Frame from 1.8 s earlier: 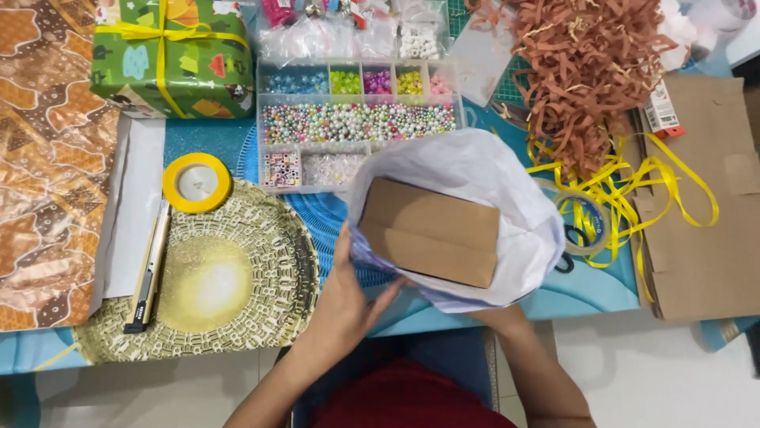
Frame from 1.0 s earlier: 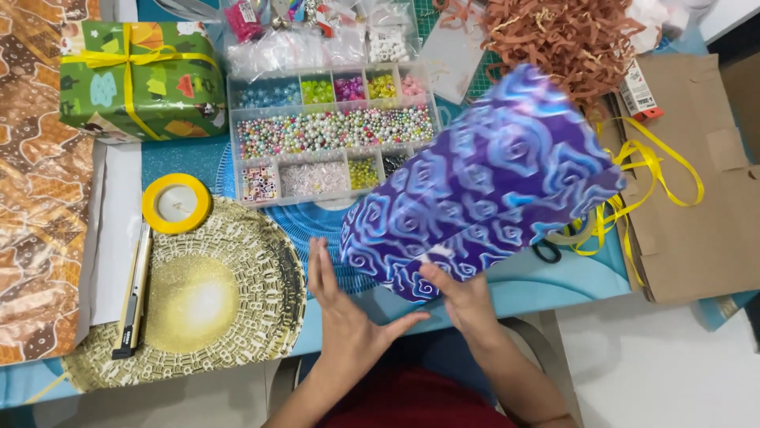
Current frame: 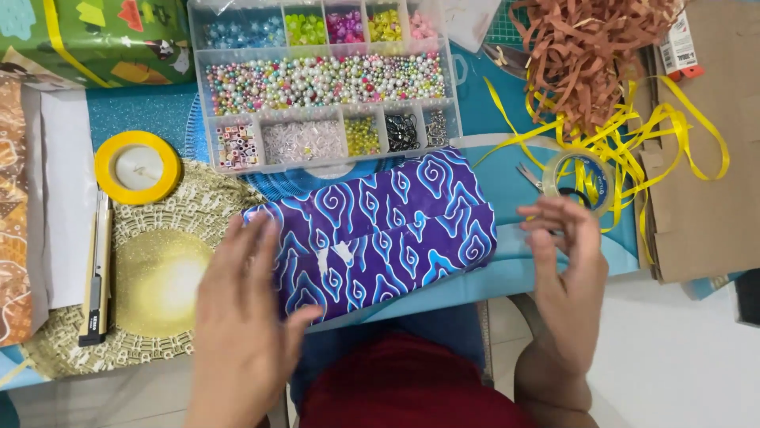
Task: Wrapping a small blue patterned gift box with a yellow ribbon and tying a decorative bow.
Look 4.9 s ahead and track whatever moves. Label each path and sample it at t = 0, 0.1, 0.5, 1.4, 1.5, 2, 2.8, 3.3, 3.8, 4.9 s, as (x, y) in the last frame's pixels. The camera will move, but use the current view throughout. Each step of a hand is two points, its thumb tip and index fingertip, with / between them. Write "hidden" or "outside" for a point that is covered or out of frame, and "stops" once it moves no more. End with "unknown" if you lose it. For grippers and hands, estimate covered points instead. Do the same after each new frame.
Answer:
box wrapped in blue-purple patterned paper: (366, 238) (367, 238) (366, 233) (356, 239) (355, 241) (350, 251) (355, 272) (355, 271) (356, 266) (350, 266)
left hand: (324, 319)/(268, 230) (402, 319)/(346, 207) (433, 312)/(385, 188) (429, 291)/(420, 234) (427, 293)/(421, 235) (421, 294)/(419, 257) (439, 314)/(423, 293) (443, 318)/(425, 301) (433, 309)/(431, 306) (422, 298)/(429, 294)
right hand: (533, 233)/(530, 217) (512, 207)/(526, 191) (462, 198)/(497, 197) (433, 296)/(435, 246) (421, 308)/(428, 254) (428, 297)/(430, 270) (456, 290)/(449, 289) (462, 287)/(457, 285) (452, 248)/(449, 257) (417, 242)/(423, 238)

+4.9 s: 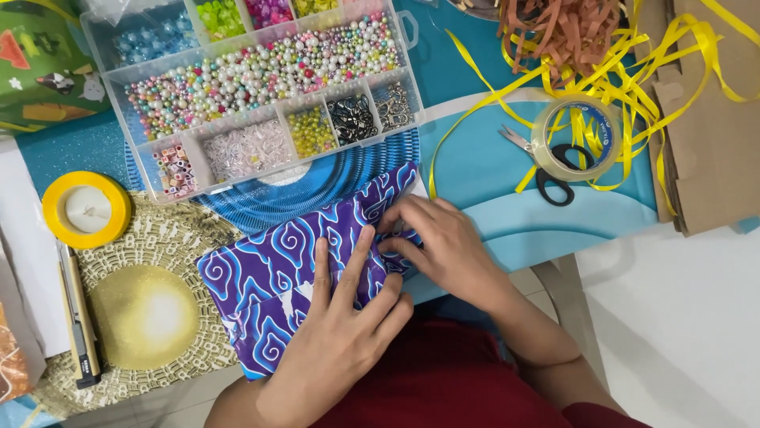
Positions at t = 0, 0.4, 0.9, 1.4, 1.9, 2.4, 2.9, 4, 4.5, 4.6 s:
left hand: (390, 306)/(399, 299) (390, 303)/(396, 303) (392, 302)/(394, 301) (392, 306)/(398, 286) (395, 306)/(400, 289) (394, 306)/(400, 282) (401, 312)/(399, 289) (402, 314)/(396, 280) stops
right hand: (383, 240)/(390, 233) (386, 250)/(400, 221) (407, 288)/(394, 266) (419, 283)/(401, 272) (392, 253)/(400, 235) (414, 302)/(399, 295) (394, 332)/(390, 275) (378, 196)/(383, 179) (376, 195)/(378, 181) (385, 199)/(385, 184)

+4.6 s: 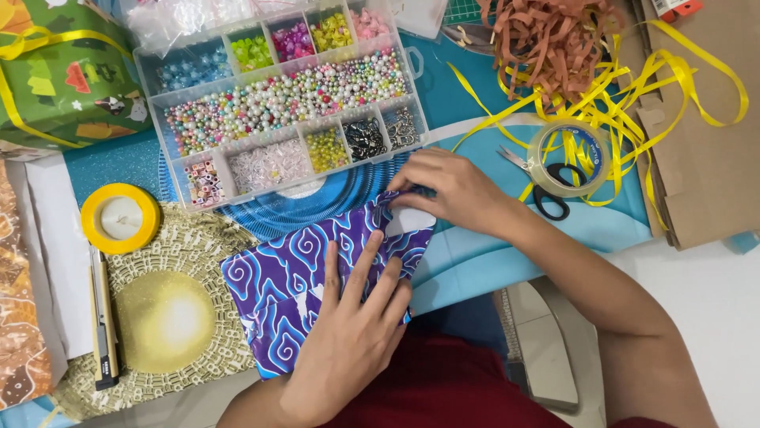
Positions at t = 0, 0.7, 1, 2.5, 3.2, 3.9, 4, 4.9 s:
left hand: (405, 318)/(401, 287) (402, 311)/(402, 282) (401, 313)/(401, 281) (429, 290)/(393, 271) (418, 292)/(396, 267) (430, 294)/(392, 259) (438, 298)/(392, 253) (350, 322)/(350, 288)
right hand: (391, 210)/(391, 196) (388, 253)/(390, 233) (394, 258)/(392, 248) (422, 245)/(421, 230) (393, 258)/(374, 223) (399, 297)/(377, 240) (401, 304)/(381, 247) (400, 295)/(393, 233)

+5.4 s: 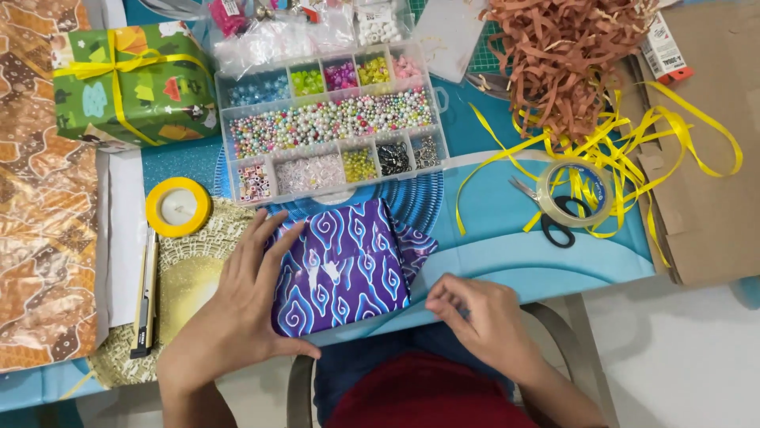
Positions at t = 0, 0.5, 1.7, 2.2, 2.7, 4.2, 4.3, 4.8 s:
box wrapped in blue-purple patterned paper: (340, 266) (419, 202) (416, 225) (419, 238) (422, 242) (413, 244) stops
left hand: (330, 354)/(298, 225) (423, 299)/(341, 263) (393, 209)/(394, 185) (375, 205)/(394, 194) (374, 214)/(393, 203) (399, 292)/(401, 232) (397, 291)/(402, 232) (392, 288)/(399, 236)
right hand: (423, 302)/(429, 296) (438, 259)/(500, 201) (423, 211)/(420, 179) (452, 201)/(416, 194) (460, 204)/(420, 204) (415, 299)/(426, 245) (407, 291)/(420, 246) (423, 306)/(428, 280)

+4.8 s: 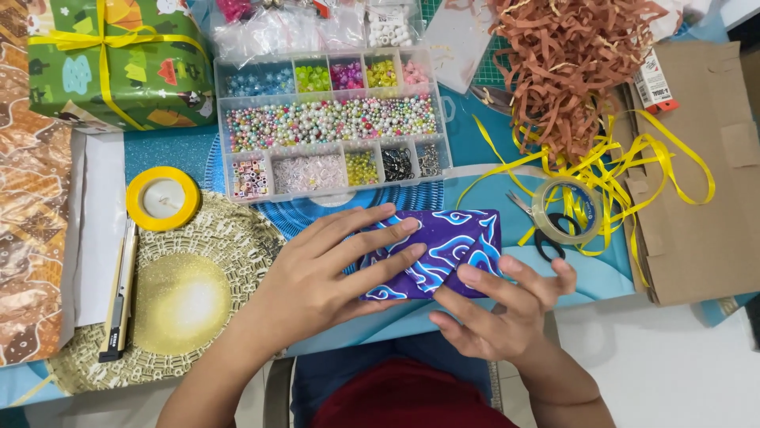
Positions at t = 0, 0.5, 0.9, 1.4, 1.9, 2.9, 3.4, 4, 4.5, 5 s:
box wrapped in blue-purple patterned paper: (427, 254) (429, 256) (434, 256) (434, 255) (389, 272) (346, 268) stops
clear tape roll with blue core: (566, 210) (566, 210) (566, 210) (566, 210) (566, 210) (573, 194) (513, 216) (489, 267) (468, 333) (465, 372)
left hand: (407, 300)/(420, 248) (411, 294)/(433, 264) (412, 290)/(445, 279) (402, 324)/(436, 291) (423, 352)/(433, 275) (428, 360)/(442, 333) unknown
right hand: (432, 319)/(438, 293) (427, 316)/(460, 312) (438, 296)/(462, 243) (445, 298)/(449, 270) (421, 334)/(442, 280) (558, 221)/(571, 218) (519, 265)/(520, 253) (505, 331)/(500, 310) (525, 346)/(490, 304) (521, 340)/(518, 336)

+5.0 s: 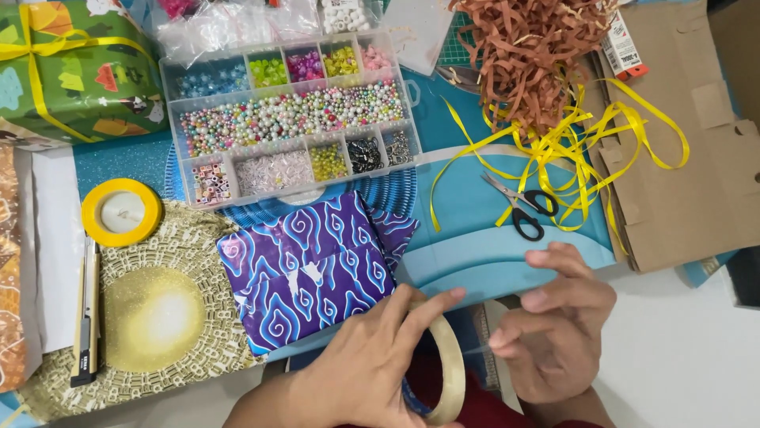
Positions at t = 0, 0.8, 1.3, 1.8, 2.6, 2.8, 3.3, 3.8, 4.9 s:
box wrapped in blue-purple patterned paper: (309, 271) (309, 271) (309, 271) (309, 271) (309, 271) (309, 271) (309, 271) (309, 271) (408, 314)
clear tape roll with blue core: (435, 369) (430, 370) (428, 360) (431, 370) (438, 362) (470, 339) (556, 180) (543, 184) (543, 184)
black-handled scissors: (520, 206) (520, 206) (558, 293) (511, 349) (527, 192) stops
left hand: (457, 427)/(457, 293) (438, 418)/(450, 313) (445, 425)/(447, 295) outside/(456, 300) outside/(442, 283) (503, 388)/(469, 308) (463, 341)/(405, 271) (449, 320)/(430, 270) (364, 403)/(352, 237)
right hand: (490, 330)/(489, 326) (527, 228)/(529, 199) (535, 307)/(532, 273) (530, 403)/(488, 348) (527, 217)/(531, 194) (543, 267)/(523, 249) (524, 217)/(541, 205) (440, 278)/(427, 270) (512, 251)/(469, 235)

